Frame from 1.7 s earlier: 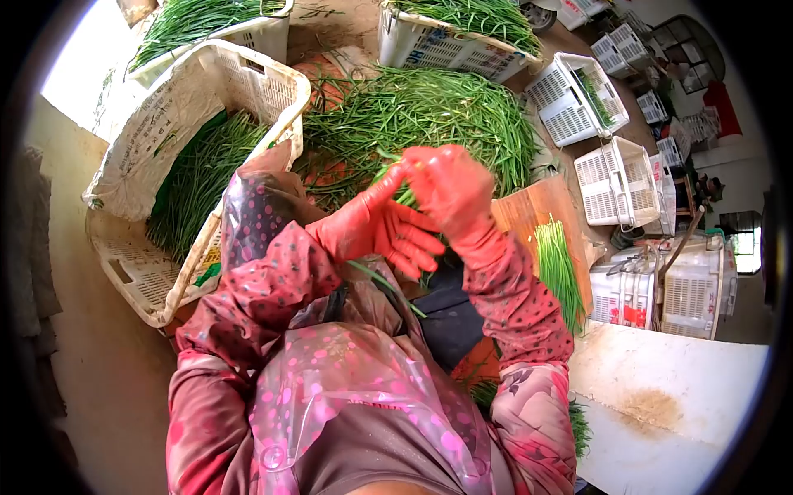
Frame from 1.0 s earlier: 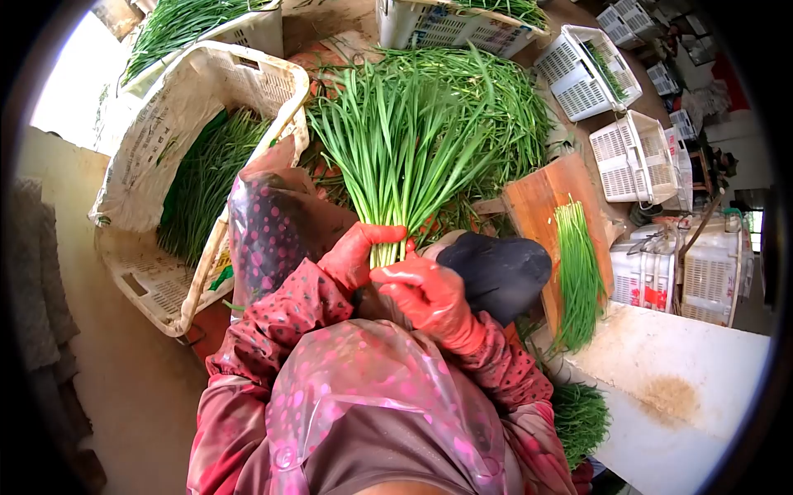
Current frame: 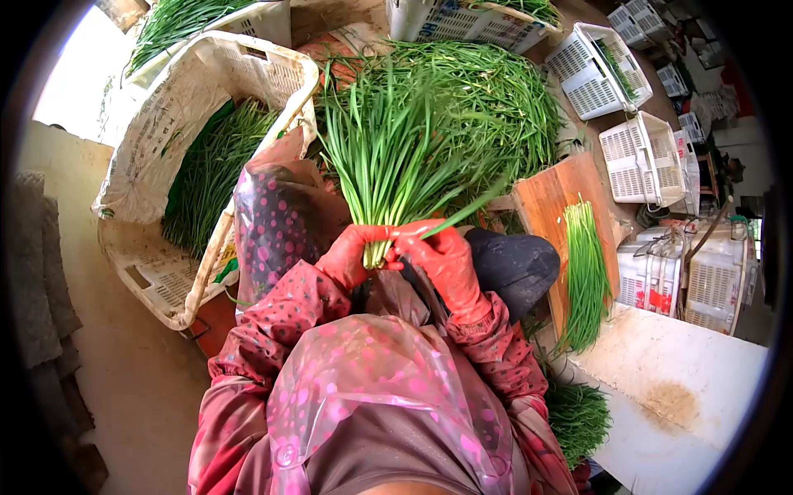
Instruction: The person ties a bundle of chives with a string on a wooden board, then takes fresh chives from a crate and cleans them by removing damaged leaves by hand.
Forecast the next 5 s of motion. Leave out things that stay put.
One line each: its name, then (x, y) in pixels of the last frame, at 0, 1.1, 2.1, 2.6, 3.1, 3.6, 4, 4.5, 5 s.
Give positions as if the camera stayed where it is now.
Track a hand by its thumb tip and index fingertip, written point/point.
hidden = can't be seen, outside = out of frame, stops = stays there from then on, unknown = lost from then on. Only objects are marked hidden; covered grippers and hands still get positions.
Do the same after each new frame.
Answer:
bunch of green chives: (384, 171) (387, 177) (399, 276) (357, 292) (383, 289) (402, 281) (425, 268) (433, 264) (440, 269)
left hand: (391, 230)/(402, 233) (386, 217)/(398, 227) (323, 322)/(333, 312) (283, 256)/(285, 256) (346, 269)/(352, 252) (338, 196)/(332, 196) (392, 260)/(383, 272) (391, 253)/(384, 271) (307, 171)/(308, 179)
right hand: (406, 239)/(401, 240) (402, 216)/(400, 222) (373, 293)/(369, 272) (385, 335)/(371, 309) (401, 328)/(385, 305) (422, 320)/(405, 294) (439, 307)/(426, 285) (445, 303)/(430, 281) (451, 309)/(437, 293)

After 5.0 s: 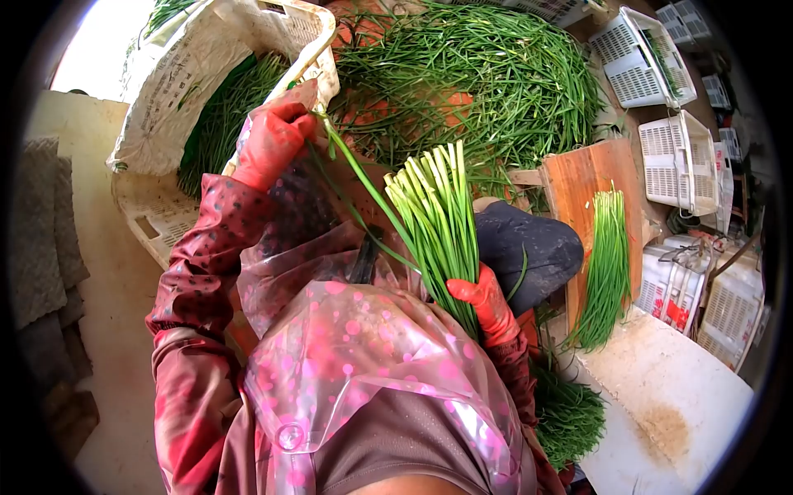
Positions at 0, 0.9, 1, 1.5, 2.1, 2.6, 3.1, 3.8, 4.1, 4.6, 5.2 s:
bunch of green chives: (446, 238) (497, 237) (469, 228) (452, 200) (431, 220) (528, 287) (502, 247) (489, 244) (474, 238) (464, 244) (494, 253)
single chive stalk: (372, 192) (432, 217) (434, 204) (409, 198) (381, 214) (416, 239) (440, 245) hidden hidden hidden hidden
left hand: (310, 120)/(311, 129) (396, 180)/(391, 194) (407, 174)/(401, 188) (402, 164)/(402, 163) (378, 184)/(376, 188) (417, 178)/(419, 187) (437, 199)/(443, 210) (415, 202)/(415, 183) (446, 203)/(433, 221) (405, 184)/(392, 186) (440, 185)/(431, 197)
right hand: (452, 284)/(439, 264) (501, 245)/(467, 230) (485, 247)/(450, 239) (457, 218)/(431, 201) (447, 247)/(409, 224) (534, 319)/(494, 282) (510, 256)/(473, 224) (500, 266)/(458, 240) (479, 264)/(455, 256) (467, 279)/(445, 260) (492, 277)/(473, 259)

